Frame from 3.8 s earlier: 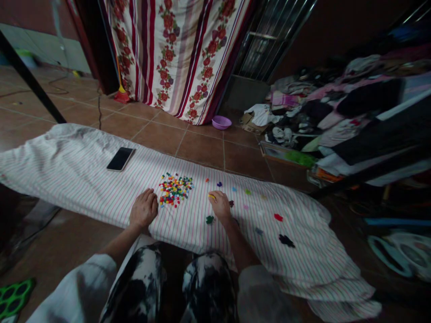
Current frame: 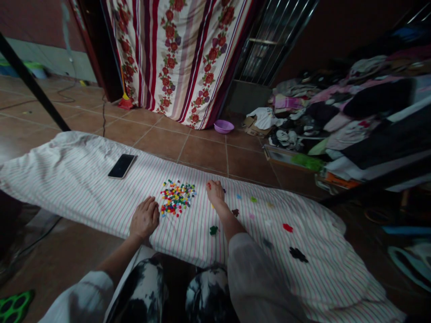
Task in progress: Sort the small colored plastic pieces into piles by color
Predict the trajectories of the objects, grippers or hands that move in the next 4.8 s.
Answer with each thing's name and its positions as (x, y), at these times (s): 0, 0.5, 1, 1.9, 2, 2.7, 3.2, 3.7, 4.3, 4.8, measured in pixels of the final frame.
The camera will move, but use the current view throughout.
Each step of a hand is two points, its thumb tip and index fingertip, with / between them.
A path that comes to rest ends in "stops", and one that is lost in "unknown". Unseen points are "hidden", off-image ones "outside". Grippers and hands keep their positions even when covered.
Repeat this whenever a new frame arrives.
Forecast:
pink plastic piece: hidden hidden hidden (189, 188) (190, 189) (226, 196) (251, 212) (250, 213) (250, 216) hidden
right hand: (208, 185)/(207, 185) (209, 186)/(208, 186) (208, 186)/(206, 185) (191, 191)/(189, 191) (192, 191)/(189, 190) (227, 198)/(224, 196) (256, 216)/(250, 212) (253, 216)/(247, 211) (250, 216)/(246, 213) (233, 207)/(229, 202)

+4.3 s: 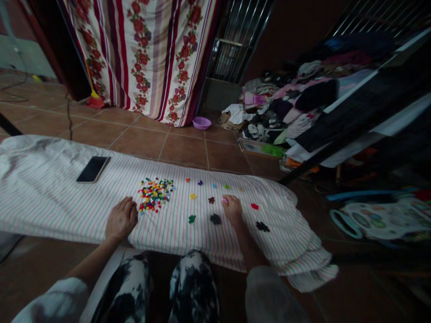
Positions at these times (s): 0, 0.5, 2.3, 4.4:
left hand: (135, 209)/(136, 205) (135, 208)/(137, 205) (171, 199)/(174, 189) (162, 213)/(167, 199)
right hand: (224, 201)/(221, 199) (207, 194)/(205, 191) unknown

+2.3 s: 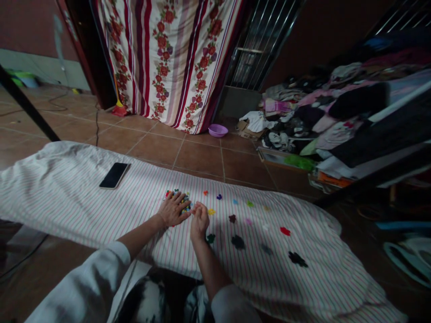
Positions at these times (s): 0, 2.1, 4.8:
pile of mixed-color plastic pieces: (177, 201) (169, 207) (162, 207)
left hand: (188, 214)/(191, 202) (179, 229)/(184, 213) (184, 212)/(181, 202)

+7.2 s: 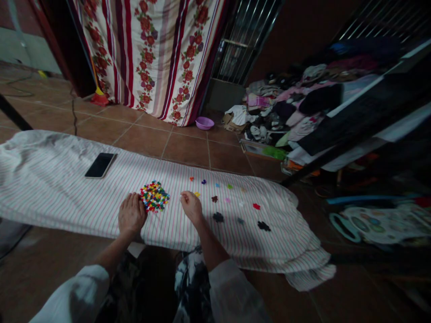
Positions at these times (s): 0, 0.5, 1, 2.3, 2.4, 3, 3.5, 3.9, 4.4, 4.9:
white plastic piece: (181, 195) (228, 205) (243, 206) (239, 202) (239, 202) (239, 201) (239, 201) (239, 201) hidden hidden
right hand: (184, 198)/(180, 195) (232, 207)/(230, 203) (246, 210)/(243, 206) (241, 204)/(238, 201) (240, 204)/(238, 200) (240, 203)/(238, 199) (240, 203)/(236, 198) (241, 204)/(236, 199) (230, 202)/(225, 198) (184, 202)/(179, 201)

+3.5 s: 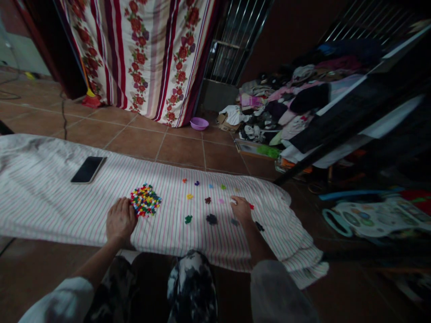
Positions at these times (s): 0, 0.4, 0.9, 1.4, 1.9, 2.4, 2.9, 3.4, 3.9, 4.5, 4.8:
yellow plastic piece: hidden hidden hidden hidden (157, 203) (161, 204) (186, 193) (192, 194) (190, 195) hidden hidden
right hand: (233, 203)/(230, 198) (235, 204)/(230, 199) (223, 203)/(219, 199) (176, 205)/(171, 203) (159, 207)/(157, 206) (163, 208)/(159, 206) (189, 196)/(185, 195) (196, 195)/(191, 192) (195, 196)/(189, 193) (192, 194)/(187, 191) (170, 198)/(165, 196)

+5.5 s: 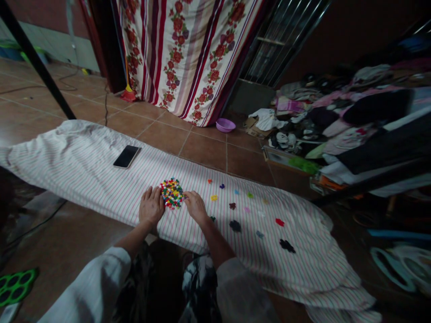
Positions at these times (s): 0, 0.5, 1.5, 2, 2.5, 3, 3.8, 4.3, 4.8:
gray plastic piece: (184, 196) (187, 195) (234, 213) (236, 223) hidden hidden hidden hidden hidden
gray plastic piece: hidden hidden hidden hidden hidden hidden (181, 202) (185, 205) (211, 211)
right hand: (186, 200)/(181, 195) (192, 199)/(188, 197) (237, 220)/(234, 212) (241, 229)/(236, 220) (237, 221)/(231, 213) (190, 210)/(185, 208) (183, 208)/(179, 206) (188, 208)/(185, 208) (215, 215)/(212, 214)

